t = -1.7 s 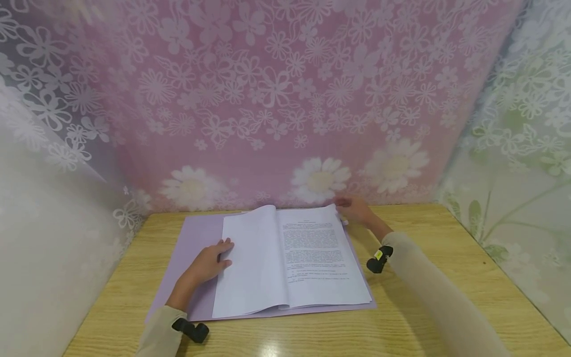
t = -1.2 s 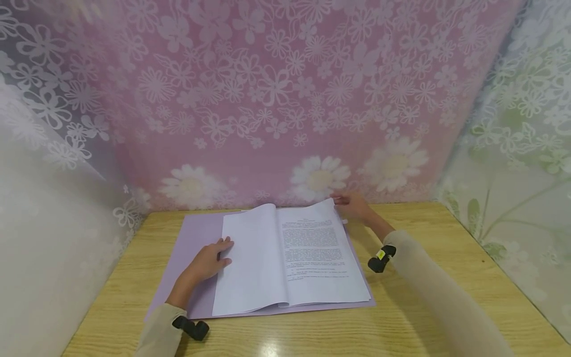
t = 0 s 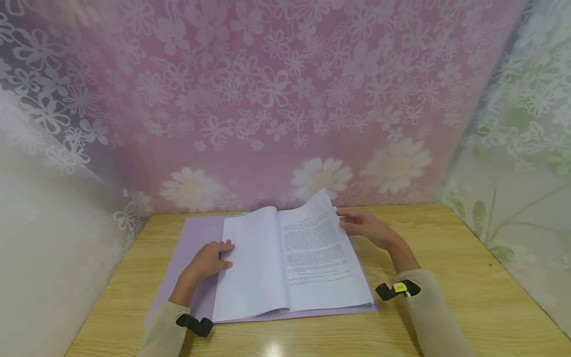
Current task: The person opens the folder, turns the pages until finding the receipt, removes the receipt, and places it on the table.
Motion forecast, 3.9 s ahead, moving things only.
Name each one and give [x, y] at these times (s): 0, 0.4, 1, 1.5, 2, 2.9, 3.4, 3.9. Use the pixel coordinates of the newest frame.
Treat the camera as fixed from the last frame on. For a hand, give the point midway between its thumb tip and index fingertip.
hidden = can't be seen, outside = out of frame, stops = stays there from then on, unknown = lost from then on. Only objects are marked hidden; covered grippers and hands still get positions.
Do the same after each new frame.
white page with printed paragraphs: [319, 254] [319, 254] [316, 255] [313, 253] [295, 247] [252, 253] [251, 259] [251, 260]
left hand: [240, 255] [240, 255] [240, 252] [247, 239] [267, 231] [243, 243] [237, 252] [242, 248]
right hand: [343, 219] [344, 222] [335, 233] [322, 240] [310, 246] [299, 253] [314, 220] [337, 204]

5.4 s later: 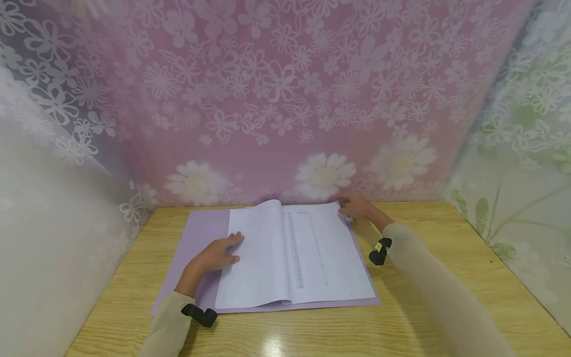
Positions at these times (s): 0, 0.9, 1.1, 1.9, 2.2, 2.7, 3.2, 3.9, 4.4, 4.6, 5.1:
white page with printed chart: [323, 253] [324, 251] [323, 251] [323, 249] [322, 249] [316, 250] [311, 245] [293, 244] [283, 244] [275, 243] [270, 242]
right hand: [340, 204] [343, 202] [344, 204] [349, 228] [349, 235] [338, 236] [323, 241] [314, 250] [308, 254] [306, 255] [304, 251]

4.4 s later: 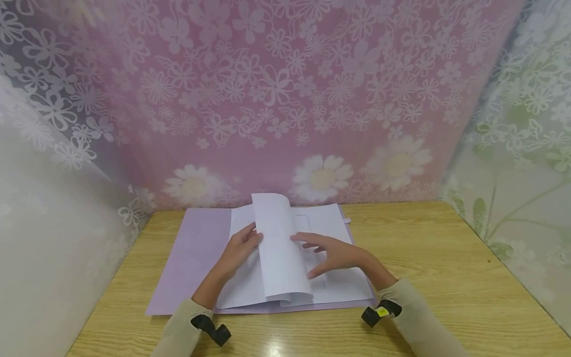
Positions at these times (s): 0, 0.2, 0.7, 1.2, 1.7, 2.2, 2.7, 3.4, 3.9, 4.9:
white page with printed chart: [280, 246] [272, 244] [267, 244] [261, 247] [254, 252] stops
left hand: [267, 228] [265, 228] [261, 227] [252, 229] [242, 239] [239, 245] [244, 244] unknown
right hand: [305, 255] [303, 256] [301, 252] [306, 234] [323, 212] [332, 204] [341, 202] [343, 204] [337, 206] [337, 205]

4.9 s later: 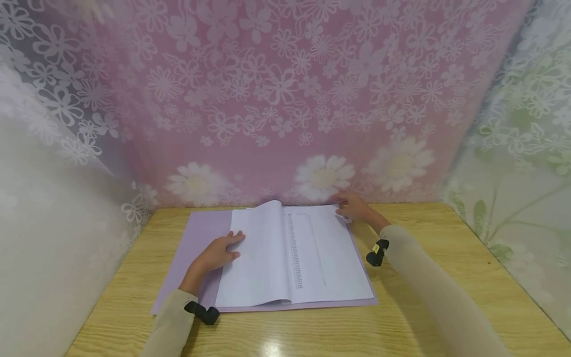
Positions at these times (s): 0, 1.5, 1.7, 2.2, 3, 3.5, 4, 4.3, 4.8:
right hand: [339, 205] [335, 201] [335, 200] [336, 201] [345, 207] [344, 210] [347, 221] [345, 225] [332, 227]

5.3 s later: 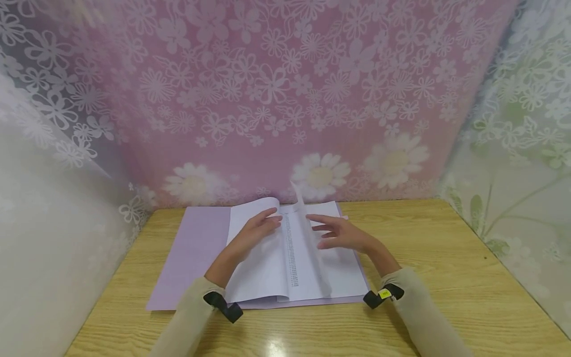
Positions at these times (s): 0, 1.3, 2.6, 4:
white page with printed chart: [307, 244] [263, 242] [251, 254] [251, 254]
left hand: [285, 215] [254, 223] [236, 241] [242, 243]
right hand: [317, 230] [304, 231] [334, 205] [334, 204]

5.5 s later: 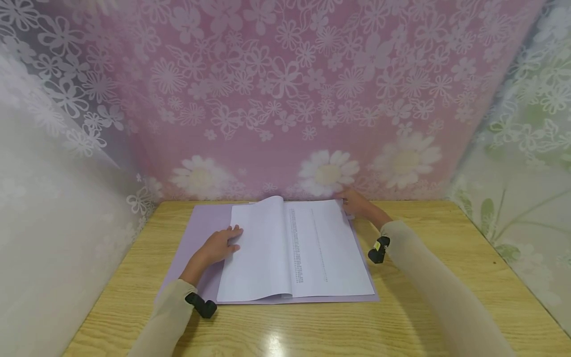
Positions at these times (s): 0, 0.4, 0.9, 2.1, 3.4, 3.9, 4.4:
white page with printed chart: [324, 248] [324, 248] [324, 246] [324, 245] [323, 243] [308, 247] [303, 238]
right hand: [343, 200] [342, 201] [345, 203] [351, 216] [339, 237] [327, 235] [316, 237]

